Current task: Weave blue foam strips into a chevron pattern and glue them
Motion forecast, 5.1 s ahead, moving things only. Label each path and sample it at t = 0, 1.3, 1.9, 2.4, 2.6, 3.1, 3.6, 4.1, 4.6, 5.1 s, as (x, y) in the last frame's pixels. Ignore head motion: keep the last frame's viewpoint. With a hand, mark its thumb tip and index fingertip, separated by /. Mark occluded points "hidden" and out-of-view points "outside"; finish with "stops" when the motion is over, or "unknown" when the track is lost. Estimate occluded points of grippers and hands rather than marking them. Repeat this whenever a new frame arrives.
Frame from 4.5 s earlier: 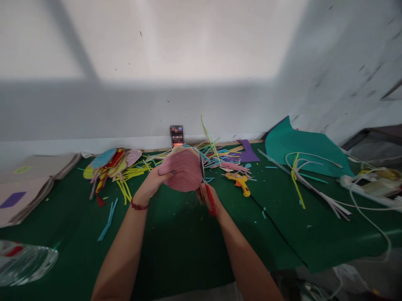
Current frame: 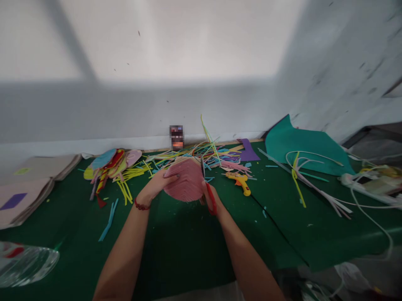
pink woven foam piece: (185, 179) (183, 179) (183, 180) (183, 180) (185, 181) (191, 180) (195, 184) (206, 172) (179, 155) (180, 156)
red-handled scissors: (207, 187) (206, 185) (207, 186) (206, 185) (207, 185) (217, 181) (224, 178) (236, 180) (209, 183) (206, 183)
left hand: (181, 176)/(182, 172) (180, 176)/(181, 173) (180, 177)/(181, 174) (181, 177)/(182, 174) (181, 177)/(182, 175) (180, 169)/(186, 170) (187, 174)/(188, 171) (205, 187)/(207, 177) (178, 165)/(177, 160) (179, 166)/(179, 161)
right hand: (202, 181)/(200, 195) (202, 181)/(202, 193) (202, 182)/(201, 195) (200, 182)/(204, 193) (201, 181)/(203, 192) (205, 178)/(204, 180) (215, 174)/(210, 178) (225, 173)/(223, 173) (205, 177)/(199, 186) (200, 180)/(195, 190)

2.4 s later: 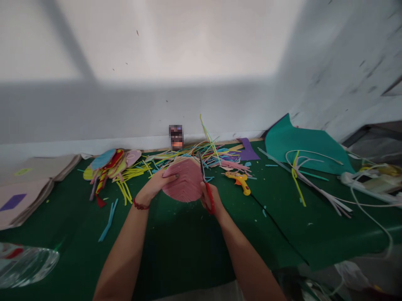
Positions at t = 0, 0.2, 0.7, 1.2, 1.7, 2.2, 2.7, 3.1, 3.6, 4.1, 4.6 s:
pink woven foam piece: (183, 180) (185, 181) (191, 179) (196, 184) (206, 172) (179, 155) (180, 156) stops
red-handled scissors: (206, 185) (207, 185) (217, 180) (225, 178) (236, 179) (209, 182) stops
left hand: (181, 177)/(182, 174) (181, 177)/(182, 174) (180, 168)/(186, 170) (187, 173)/(189, 170) (205, 187)/(207, 177) (178, 165)/(177, 159) (179, 166)/(179, 160) stops
right hand: (200, 182)/(204, 192) (201, 181)/(204, 192) (205, 178)/(204, 179) (215, 173)/(210, 177) (225, 172)/(223, 173) (205, 176)/(199, 186) (200, 179)/(195, 190) (200, 180)/(195, 190) (203, 179)/(198, 191) (202, 179)/(200, 190) (201, 180)/(201, 190)

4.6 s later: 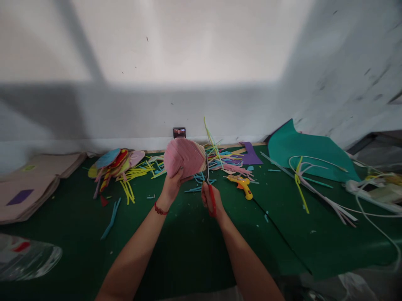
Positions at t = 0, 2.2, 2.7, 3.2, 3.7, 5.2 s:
pink woven foam piece: (185, 159) (190, 162) (190, 162) (190, 162) (164, 165) (143, 176)
red-handled scissors: (210, 186) (212, 185) (211, 185) (210, 185) hidden (187, 175)
left hand: (184, 168)/(183, 163) (189, 172)/(188, 167) (189, 173)/(188, 168) (189, 172)/(188, 168) (163, 173)/(160, 166) (142, 182)/(139, 176)

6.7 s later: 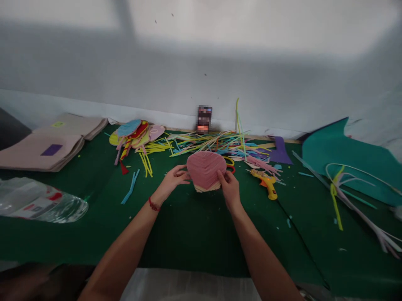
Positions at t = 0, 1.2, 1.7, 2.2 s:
pink woven foam piece: (206, 171) (201, 176) (203, 180) (201, 188)
left hand: (191, 175)/(190, 167) (204, 191)/(209, 174) (197, 179)/(194, 161) (193, 175)/(193, 171)
right hand: (218, 172)/(217, 174) (214, 177)/(214, 178) (212, 179)/(213, 181) (215, 176)/(215, 173)

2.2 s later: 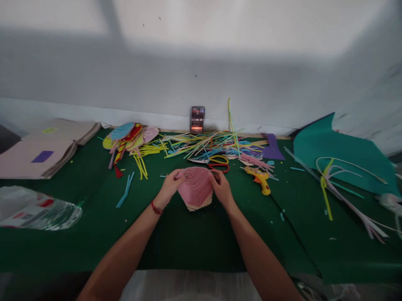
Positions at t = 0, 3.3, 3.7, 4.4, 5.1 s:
cream foam strip: hidden (200, 137) (200, 141) (190, 151) (203, 163)
left hand: (188, 176)/(187, 171) (181, 145)/(183, 145) (179, 150)/(180, 151) (174, 167)/(175, 170) (182, 174)/(183, 176)
right hand: (209, 175)/(209, 172) (310, 184)/(307, 184) (250, 158)/(248, 155) (203, 140)/(202, 141) (226, 142)/(223, 136)

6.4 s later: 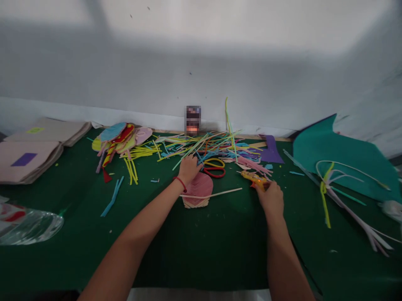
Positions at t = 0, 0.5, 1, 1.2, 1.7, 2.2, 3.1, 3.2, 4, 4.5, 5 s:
left hand: (202, 165)/(197, 164) (199, 159)/(199, 160) (192, 152)/(192, 150) (191, 155)/(193, 152) (188, 148)/(190, 150) (195, 152)/(197, 150) (199, 190)/(199, 178) (199, 192)/(199, 179) (199, 194)/(205, 180) (201, 196)/(207, 185) (190, 187)/(188, 174)
right hand: (257, 184)/(263, 185) (258, 185)/(263, 187) (261, 182)/(266, 183) (256, 180)/(257, 180) (219, 191)/(218, 185) (212, 193)/(211, 193) (211, 193)/(206, 189) (210, 194)/(205, 191) (201, 169)/(200, 171) (203, 174)/(203, 179) (215, 170)/(209, 166)

